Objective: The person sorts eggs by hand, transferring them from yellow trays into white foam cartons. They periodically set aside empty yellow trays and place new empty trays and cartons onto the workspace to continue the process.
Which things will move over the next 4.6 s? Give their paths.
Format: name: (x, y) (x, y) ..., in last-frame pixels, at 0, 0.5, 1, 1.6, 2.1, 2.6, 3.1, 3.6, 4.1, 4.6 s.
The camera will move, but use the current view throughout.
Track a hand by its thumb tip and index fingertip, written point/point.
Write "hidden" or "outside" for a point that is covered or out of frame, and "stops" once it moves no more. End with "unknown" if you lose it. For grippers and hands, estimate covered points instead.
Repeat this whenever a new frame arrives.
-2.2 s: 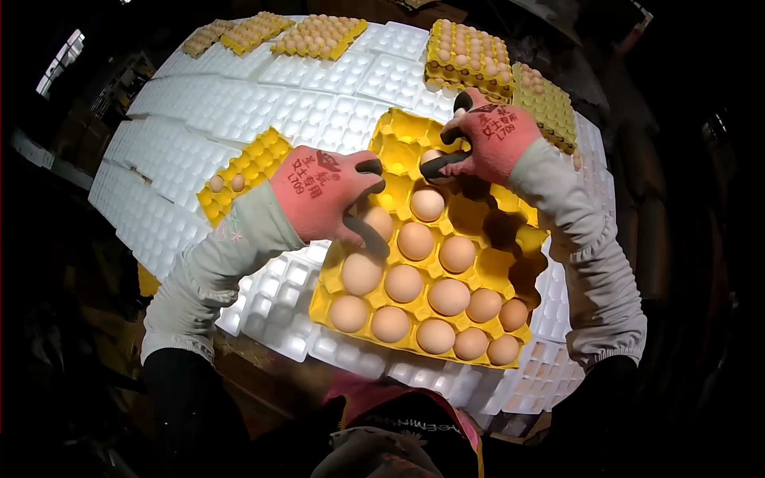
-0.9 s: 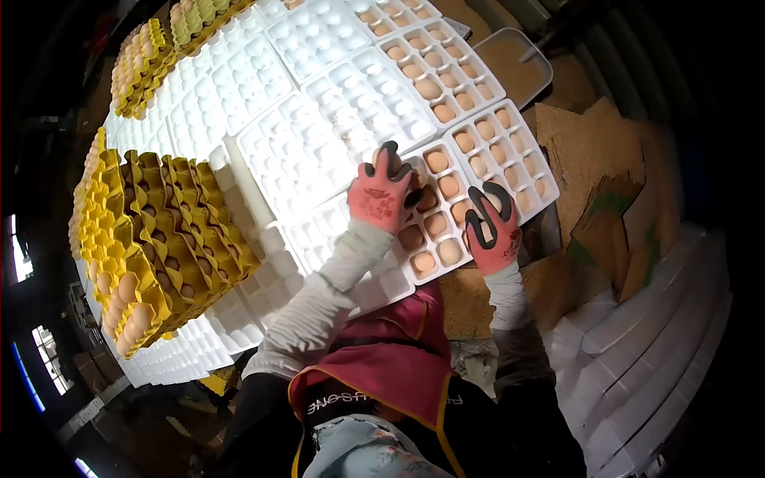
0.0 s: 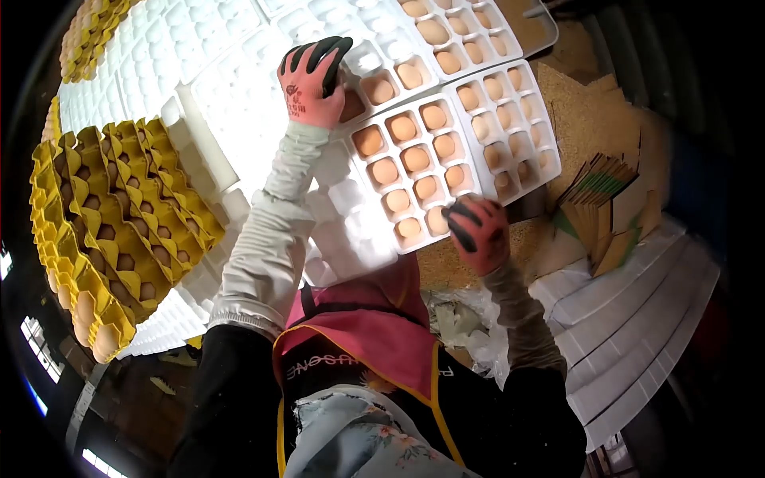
handful of brown eggs: hidden hidden (39, 333) (54, 353) (36, 356) (477, 148) (401, 35) (387, 30) hidden hidden
handful of brown eggs: hidden (97, 337) (97, 337) (99, 356) (89, 341) (247, 259) (305, 53) (342, 28) hidden hidden
handful of brown eggs: hidden hidden hidden hidden hidden hidden hidden hidden (106, 316) (73, 333)
handful of brown eggs: hidden hidden hidden hidden hidden hidden hidden hidden (94, 338) (72, 346)
left hand: (335, 76)/(341, 49) (108, 402)/(90, 390) (74, 351)/(50, 332) (101, 378)/(86, 362) (105, 365)/(85, 351) (239, 320)/(228, 268) (307, 69)/(294, 45) (340, 18)/outside (192, 308)/(164, 284) (81, 344)/(59, 323)
right hand: (456, 219)/(453, 204) (194, 237)/(172, 203) (44, 349)/(32, 311) (53, 361)/(49, 339) unknown

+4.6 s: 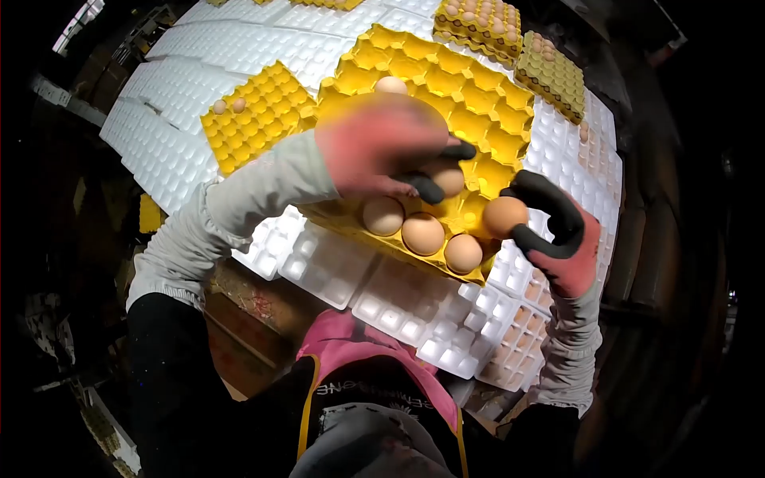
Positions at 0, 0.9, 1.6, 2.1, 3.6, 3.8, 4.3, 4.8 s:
yellow egg tray: (436, 143) (436, 143) (436, 143) (436, 143) (477, 156) (469, 157) (328, 118) hidden
yellow egg tray: (257, 117) hidden hidden hidden (270, 116) (254, 107) (117, 89) (192, 94)
handful of brown eggs: (504, 216) (441, 223) (578, 250) hidden hidden hidden hidden hidden
handful of brown eggs: (440, 179) (365, 145) (558, 236) hidden hidden hidden hidden hidden
small pale egg: (391, 87) (391, 87) (391, 87) (391, 87) (278, 101) (263, 90) (110, 53) (234, 55)
few small eggs: (228, 106) hidden hidden hidden (225, 102) (207, 91) (71, 89) (137, 91)
left hand: (399, 175)/(446, 143) (299, 104)/(402, 68) (557, 240)/(559, 221) (581, 274)/(587, 253) (225, 135)/(227, 136) (206, 122)/(210, 117) (74, 136)/(80, 127) (166, 152)/(157, 151)
right hand: (521, 235)/(525, 186) (452, 265)/(464, 231) (573, 249)/(584, 237) (574, 200)/(586, 187) (538, 153)/(564, 163) (529, 167)/(541, 168) (388, 51)/(400, 47) (241, 58)/(255, 76)

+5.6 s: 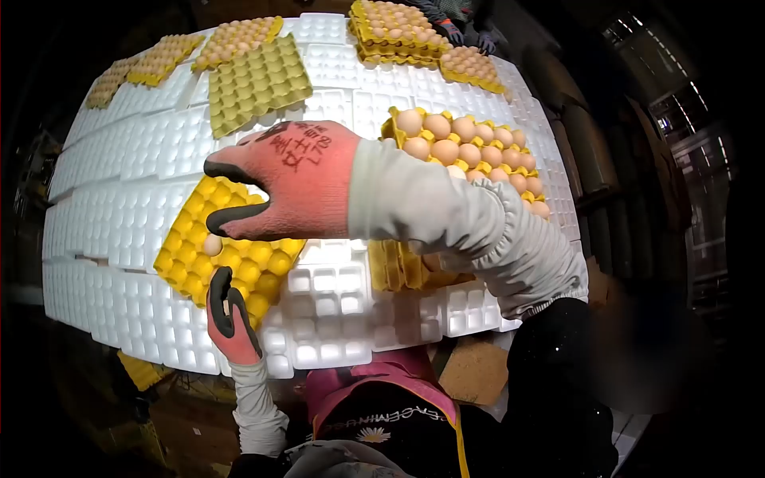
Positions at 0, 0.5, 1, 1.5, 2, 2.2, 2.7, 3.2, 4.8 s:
handful of brown eggs: hidden (509, 124) (536, 128) (540, 150) (505, 169) (488, 169) stops
handful of brown eggs: hidden (450, 136) (468, 157) (488, 127) (536, 142) (500, 155) (490, 157) hidden (483, 154)
handful of brown eggs: hidden hidden hidden hidden hidden hidden hidden (513, 188) (515, 208)
handful of brown eggs: hidden hidden hidden hidden hidden hidden hidden (502, 181) (572, 241)
left hand: (235, 293)/(220, 272) (445, 146)/(448, 122) (468, 167)/(458, 146) (493, 155)/(500, 133) (542, 161)/(540, 144) (494, 164)/(496, 157) (486, 161)/(496, 157) (493, 185)/(503, 151) (568, 263)/(569, 236)
right hand: (230, 221)/(235, 163) (517, 127)/(509, 108) (548, 111)/(522, 99) (559, 133)/(535, 136) (509, 168)/(507, 162) (492, 168)/(494, 154) (535, 144)/(538, 132) (517, 199)/(509, 168) (520, 204)/(517, 198)

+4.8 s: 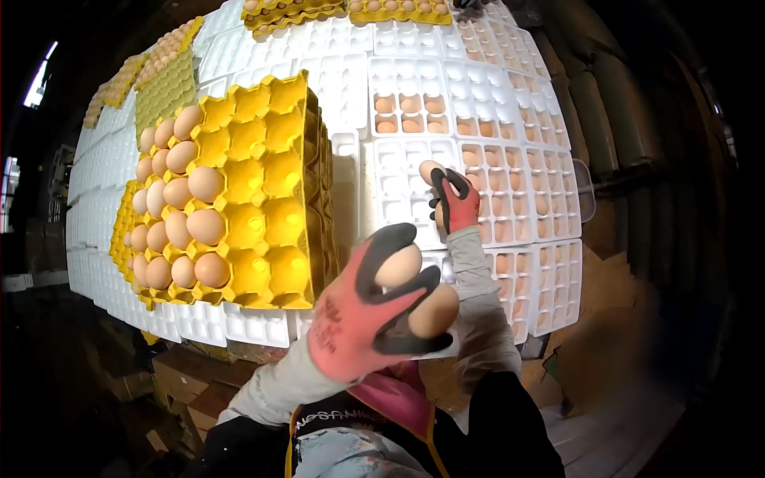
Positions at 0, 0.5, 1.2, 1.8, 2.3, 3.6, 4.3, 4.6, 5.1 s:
handful of brown eggs: (436, 185) (446, 166) hidden hidden hidden hidden hidden hidden hidden
handful of brown eggs: (412, 290) (397, 170) (393, 166) (393, 166) (393, 166) (393, 166) (393, 166) hidden hidden
handful of brown eggs: hidden hidden hidden (195, 132) (164, 144) (521, 247) (446, 216) hidden hidden
handful of brown eggs: hidden hidden hidden (154, 160) (117, 177) (185, 383) (403, 208) hidden hidden
left hand: (419, 329)/(420, 273) (396, 193)/(402, 166) (482, 194)/(479, 165) (152, 131)/(144, 142) (104, 154)/(124, 178) (160, 313)/(224, 278) (411, 196)/(414, 185) (451, 216)/(453, 187) (161, 217)/(159, 170)
right hand: (439, 179)/(445, 169) (439, 148)/(441, 124) (579, 187)/(588, 182) (191, 134)/(194, 102) (159, 146)/(160, 118) (561, 239)/(521, 211) (443, 195)/(451, 171) (489, 220)/(501, 192) (200, 186)/(186, 146)

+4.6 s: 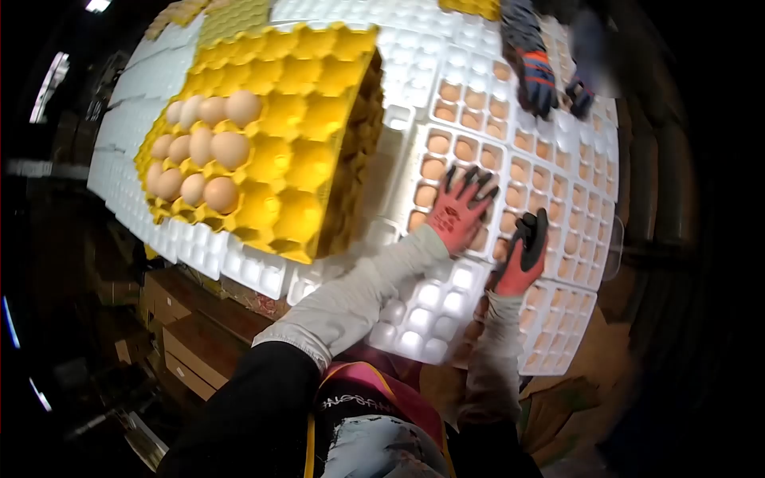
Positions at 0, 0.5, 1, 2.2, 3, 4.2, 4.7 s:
handful of brown eggs: hidden (274, 107) (241, 96) (454, 282) (454, 275) stops
handful of brown eggs: hidden (214, 105) (197, 113) (399, 297) hidden hidden hidden
handful of brown eggs: hidden hidden hidden (219, 148) (219, 148) (221, 171) (165, 191)
handful of brown eggs: hidden hidden hidden (165, 181) (165, 181) (176, 185) (184, 177)
left hand: (483, 221)/(494, 193) (191, 131)/(203, 84) (172, 128)/(171, 118) (381, 327)/(400, 305) (402, 351)/(420, 343) (160, 206)/(159, 171) (159, 203)/(159, 170)
right hand: (519, 239)/(540, 215) (238, 108)/(237, 66) (202, 97)/(212, 65) (446, 292)/(463, 278) (474, 238)/(473, 228) (200, 184)/(237, 123) (130, 218)/(157, 167)

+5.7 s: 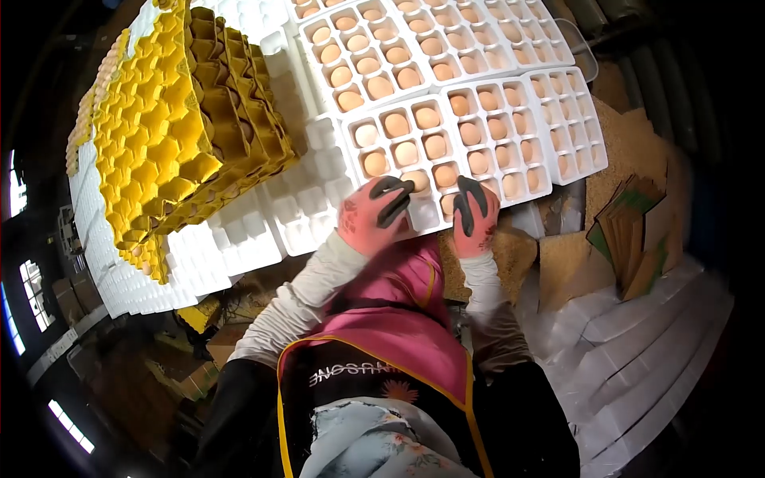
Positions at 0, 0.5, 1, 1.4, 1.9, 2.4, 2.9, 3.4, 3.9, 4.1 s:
yellow egg tray: (149, 131) (149, 131) (160, 126) (185, 4) (93, 189) (108, 214) (133, 238) (133, 238) hidden hidden
few small eggs: (124, 256) (124, 256) (124, 256) (124, 256) (130, 266) (141, 275) (144, 320) (213, 326) (261, 265) (258, 252)
handful of brown eggs: (454, 201) (421, 202) hidden hidden hidden hidden hidden hidden hidden hidden
handful of brown eggs: (406, 189) (386, 207) hidden hidden hidden hidden hidden hidden hidden hidden
left hand: (406, 214)/(410, 192) (379, 271)/(396, 253) (106, 217)/(104, 212) (124, 237)/(112, 230) (118, 261)/(122, 255) (141, 287)/(134, 272) (137, 323)/(140, 313) (207, 334)/(209, 329) (250, 271)/(253, 263) (244, 255)/(250, 248)
right hand: (458, 212)/(464, 191) (413, 204)/(400, 180) (229, 81)/(242, 77) outside (124, 246)/(120, 233) (127, 264)/(120, 258) (137, 276)/(149, 267) (205, 332)/(206, 325) (247, 198)/(240, 188) (245, 184)/(235, 177)

